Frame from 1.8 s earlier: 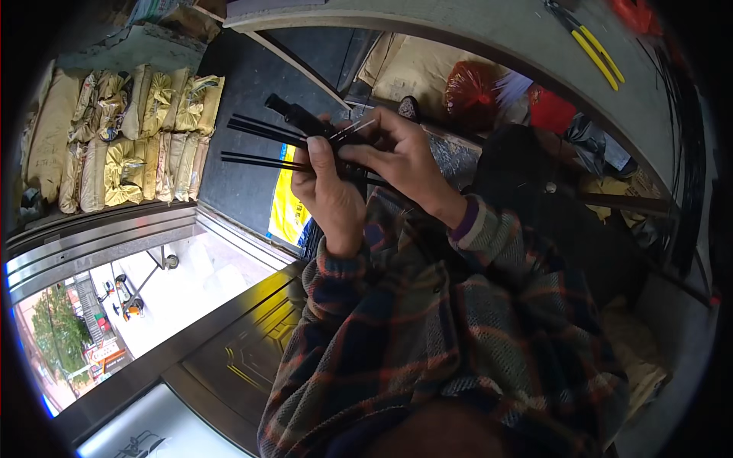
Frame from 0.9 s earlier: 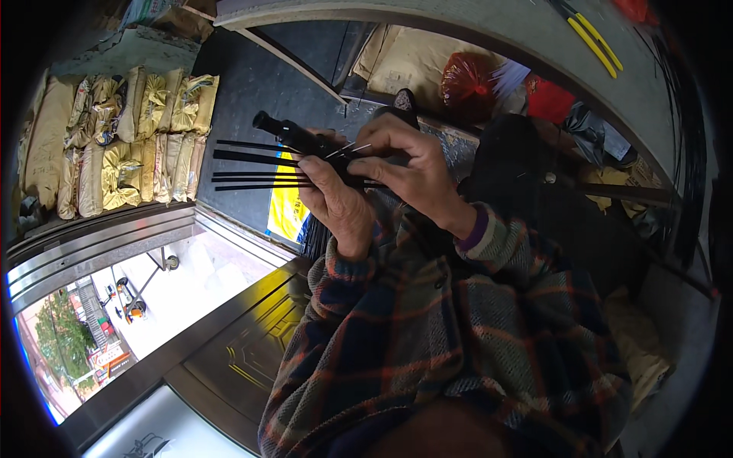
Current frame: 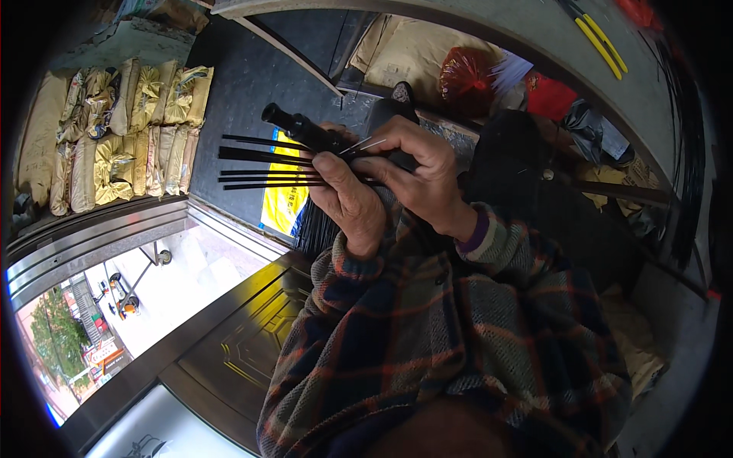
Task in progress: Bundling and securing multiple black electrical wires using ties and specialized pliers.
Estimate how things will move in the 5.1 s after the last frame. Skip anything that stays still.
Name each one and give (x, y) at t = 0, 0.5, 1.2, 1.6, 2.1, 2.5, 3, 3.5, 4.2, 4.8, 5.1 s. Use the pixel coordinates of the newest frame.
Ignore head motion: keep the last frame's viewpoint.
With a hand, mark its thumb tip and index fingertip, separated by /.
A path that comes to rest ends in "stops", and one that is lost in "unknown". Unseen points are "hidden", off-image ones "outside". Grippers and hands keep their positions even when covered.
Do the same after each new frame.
bundle of black rods with hub and tie wire: (344, 158) (347, 157) (352, 173) (360, 164) (332, 142) (310, 153) (320, 187) (326, 185) (307, 45) (294, 46) (286, 69)
left hand: (310, 157)/(334, 129) (310, 155)/(332, 130) (323, 176)/(358, 152) (338, 173)/(367, 142) (285, 145)/(333, 116) (275, 160)/(314, 130) (278, 206)/(317, 154) (282, 201)/(326, 155) (249, 26)/(306, 15) (250, 38)/(290, 21) (242, 64)/(285, 44)
right hand: (357, 164)/(366, 150) (356, 158)/(355, 144) (360, 178)/(368, 139) (368, 179)/(372, 132) (342, 145)/(362, 115) (325, 164)/(344, 145) (333, 196)/(342, 158) (334, 189)/(340, 144) (310, 38)/(335, 23) (295, 35)/(316, 19) (292, 64)/(307, 46)

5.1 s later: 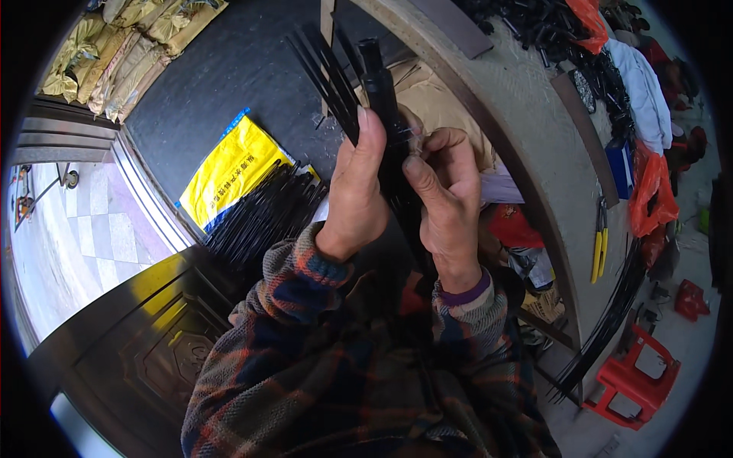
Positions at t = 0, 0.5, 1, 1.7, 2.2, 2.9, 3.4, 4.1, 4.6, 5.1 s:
bundle of black rods with hub and tie wire: (394, 163) (352, 242) (382, 303) (394, 330) (393, 327) (388, 308) (391, 312) (450, 337) (437, 350) (430, 352)
yellow-handled pliers: (600, 236) (600, 236) (600, 236) (600, 236) (600, 236) (600, 236) (600, 236) (598, 225) (534, 304) (510, 339)
left hand: (352, 108)/(414, 124) (393, 255)/(376, 211) (363, 326)/(392, 271) (380, 358)/(401, 299) (387, 357)/(405, 296) (421, 298)/(417, 286) (418, 298)/(418, 296) (470, 338)/(474, 334) (457, 342)/(463, 346) (450, 343)/(452, 336)
right hand: (406, 162)/(428, 144) (376, 248)/(398, 234) (394, 294)/(400, 292) (399, 319)/(405, 312) (396, 314)/(405, 306) (418, 314)/(429, 267) (411, 309)/(416, 253) (591, 242)/(599, 246) (520, 327)/(522, 311) (526, 320)/(530, 324)

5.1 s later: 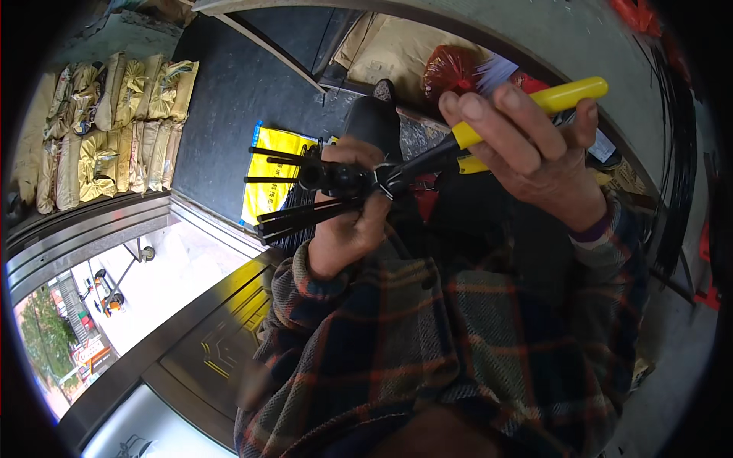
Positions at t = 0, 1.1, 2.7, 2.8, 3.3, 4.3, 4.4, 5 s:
bundle of black rods with hub and tie wire: (353, 190) (380, 231) (336, 176) (306, 182) (256, 130) (277, 141) (279, 147) (291, 184)
yellow-handled pliers: (464, 147) (476, 237) (411, 171) (409, 123) (363, 99) (288, 59) (286, 59) (338, 133)
left hand: (384, 177)/(367, 162) (425, 275)/(438, 201) (385, 205)/(348, 121) (354, 182)/(299, 107) (269, 118)/(222, 57) (307, 131)/(269, 67) (311, 139)/(271, 72) (331, 172)/(278, 103)
right hand: (467, 112)/(444, 100) (505, 282)/(479, 223) (421, 183)/(422, 170) (398, 163)/(391, 172) (366, 140)/(359, 128) (320, 164)/(323, 83) (316, 168)/(315, 88) (353, 165)/(347, 128)

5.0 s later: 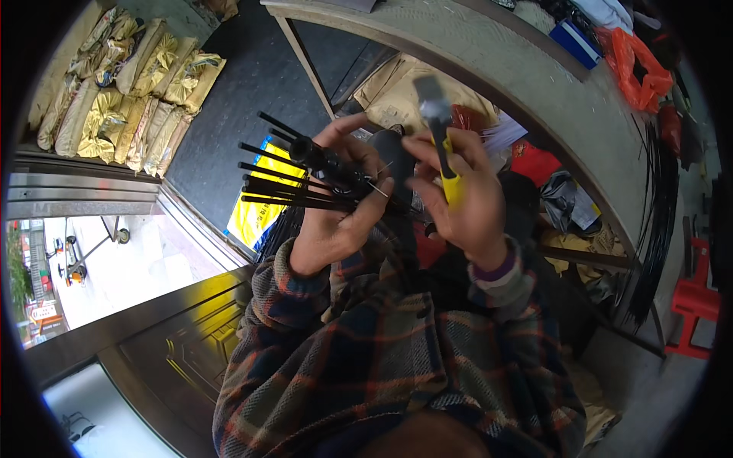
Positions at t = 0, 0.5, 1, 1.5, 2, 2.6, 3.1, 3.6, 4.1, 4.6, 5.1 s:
bundle of black rods with hub and tie wire: (349, 187) (365, 191) (372, 190) (390, 211) (385, 199) (416, 162) (383, 155) (388, 157) (385, 138) (374, 120) (375, 121)
yellow-handled pliers: (443, 149) (469, 169) (454, 194) (473, 234) (464, 194) (478, 209) (441, 186) (444, 178) (484, 118) outside outside
left hand: (386, 186)/(361, 113) (393, 186)/(372, 113) (417, 207)/(386, 127) (417, 245)/(424, 198) (430, 221)/(419, 174) (391, 139)/(442, 151) (356, 130)/(404, 134) (366, 139)/(397, 133) (353, 109)/(399, 116) (355, 106)/(394, 114) (353, 103)/(391, 111)
right hand: (409, 185)/(417, 152) (464, 167)/(459, 139) (463, 212)/(467, 193) (487, 266)/(471, 210) (502, 199)/(490, 180) (503, 229)/(495, 242) (442, 206)/(438, 192) (449, 194)/(445, 164) (481, 137)/(498, 115) (516, 10)/(524, 8) outside

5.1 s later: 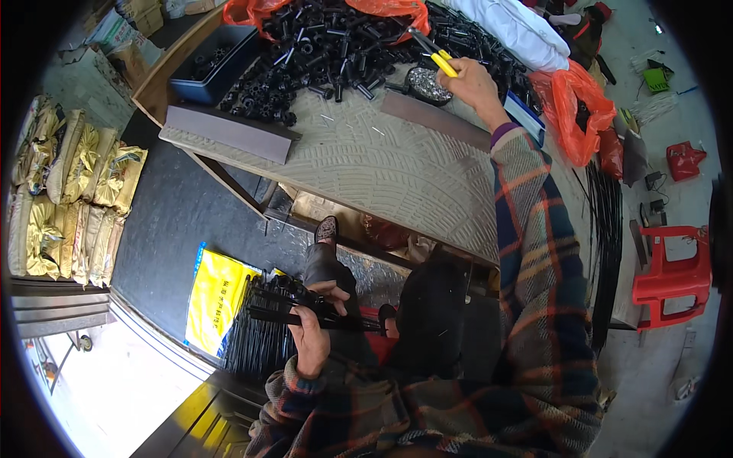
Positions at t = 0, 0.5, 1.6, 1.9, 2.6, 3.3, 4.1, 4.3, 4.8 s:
bundle of black rods with hub and tie wire: (318, 311) (368, 378) (348, 415) (347, 403) (345, 404) (348, 400) (358, 413) (345, 385) (310, 353)
yellow-handled pliers: (436, 55) (466, 321) (422, 391) (413, 368) (416, 369) (409, 368) (429, 387) (425, 340) (505, 213)
left hand: (294, 305)/(330, 285) (352, 397)/(385, 347) (327, 427)/(363, 380) (317, 417)/(357, 372) (335, 426)/(355, 368) (335, 412)/(359, 365) (345, 435)/(375, 380) (327, 398)/(348, 343) (201, 372)/(223, 349)
right hand: (439, 74)/(447, 71) (410, 369)/(411, 355) (409, 393)/(406, 394) (445, 359)/(432, 356) (443, 358)/(427, 350) (434, 365)/(432, 357) (451, 395)/(442, 395) (447, 346)/(445, 335) (414, 401)/(387, 351)

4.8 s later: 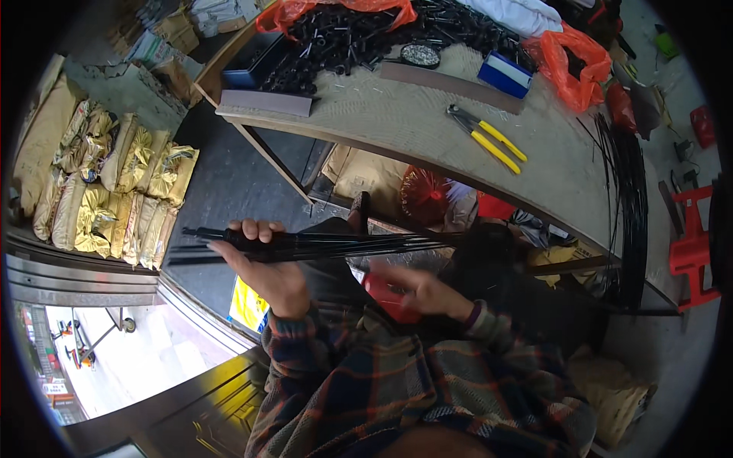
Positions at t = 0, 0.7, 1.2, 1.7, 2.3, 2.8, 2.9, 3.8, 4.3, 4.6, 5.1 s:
bundle of black rods with hub and tie wire: (315, 245) (395, 274) (385, 288) (381, 241) (368, 235) (429, 219) (439, 218) (435, 220) (423, 233) (388, 252) (363, 291)
black plastic ring cap: hidden hidden hidden hidden (355, 95) (431, 187) (443, 188) (441, 198) (422, 208) (384, 236) (363, 279)
left hand: (222, 247)/(244, 230) (404, 280)/(395, 252) (391, 302)/(392, 284) (391, 253)/(391, 236) (381, 243)/(379, 222) (442, 221)/(430, 196) (452, 223)/(440, 198) (436, 222)/(427, 188) (420, 226)/(413, 198) (380, 249)/(378, 225) (351, 289)/(366, 268)
right hand: (411, 312)/(387, 258) (383, 280)/(384, 255) (403, 297)/(405, 280) (342, 63)/(341, 59) (357, 96)/(351, 83) (436, 196)/(436, 179) (450, 196)/(449, 182) (451, 202)/(448, 187) (430, 223)/(433, 199) (392, 261)/(403, 243) (372, 303)/(386, 270)

